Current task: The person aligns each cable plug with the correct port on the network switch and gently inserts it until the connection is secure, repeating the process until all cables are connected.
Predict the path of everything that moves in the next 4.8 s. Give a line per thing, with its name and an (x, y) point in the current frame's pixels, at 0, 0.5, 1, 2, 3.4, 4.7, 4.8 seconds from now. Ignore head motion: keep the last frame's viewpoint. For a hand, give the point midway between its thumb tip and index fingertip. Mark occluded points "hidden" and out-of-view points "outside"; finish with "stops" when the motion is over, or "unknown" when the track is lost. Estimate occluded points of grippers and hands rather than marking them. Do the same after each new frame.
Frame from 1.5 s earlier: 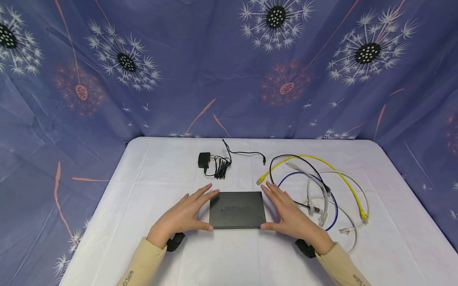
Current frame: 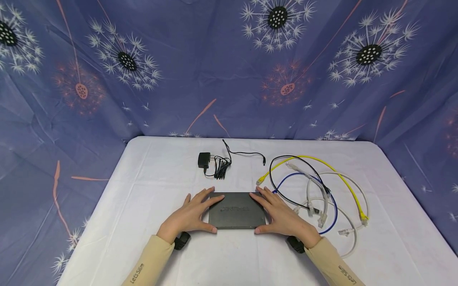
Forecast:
dark gray network switch: (238, 211) (237, 210) (237, 210) (238, 206) (239, 187) (232, 179) (230, 179)
left hand: (223, 214) (224, 214) (225, 214) (229, 199) (228, 183) (226, 170) (225, 168)
right hand: (257, 213) (257, 213) (257, 213) (259, 210) (262, 199) (247, 200) (248, 202)

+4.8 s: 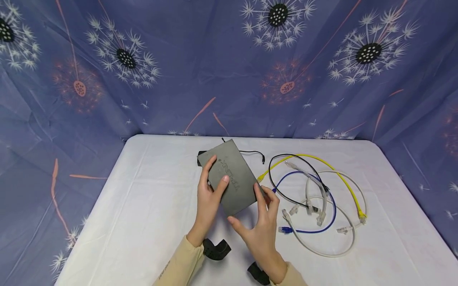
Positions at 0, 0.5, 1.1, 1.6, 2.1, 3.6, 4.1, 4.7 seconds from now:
dark gray network switch: (230, 177) (226, 181) (226, 185) (227, 189) (225, 192) (225, 196) stops
left hand: (225, 167) (224, 168) (225, 171) (228, 174) (228, 176) (229, 182) stops
right hand: (247, 200) (248, 205) (249, 208) (250, 204) (249, 209) (266, 180) (271, 165) (271, 157)

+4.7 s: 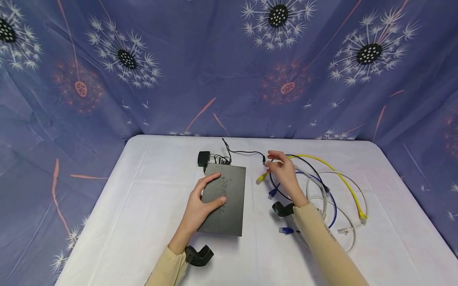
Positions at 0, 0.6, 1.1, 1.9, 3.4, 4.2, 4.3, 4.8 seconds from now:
black power adapter with cord: (233, 151) (233, 151) (233, 151) (234, 151) (236, 152) (244, 147) stops
right hand: (272, 158) (270, 152) (269, 153) (265, 155) (263, 158) (268, 159) (269, 160) (268, 164)

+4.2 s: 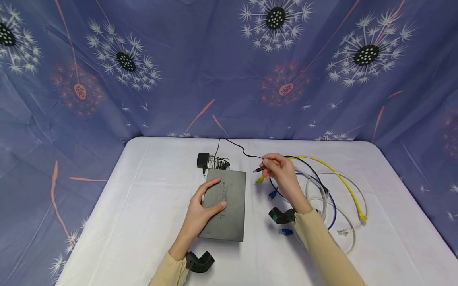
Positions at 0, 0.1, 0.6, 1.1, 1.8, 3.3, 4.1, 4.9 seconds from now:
right hand: (267, 160) (267, 161) (267, 165) (266, 168) (263, 169) (260, 171) (268, 168) (287, 172)

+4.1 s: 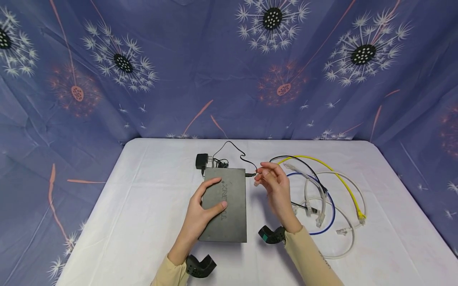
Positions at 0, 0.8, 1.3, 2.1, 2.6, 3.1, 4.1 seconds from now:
right hand: (266, 169) (285, 172) (297, 183) (316, 192) (317, 197) (311, 200) (303, 189)

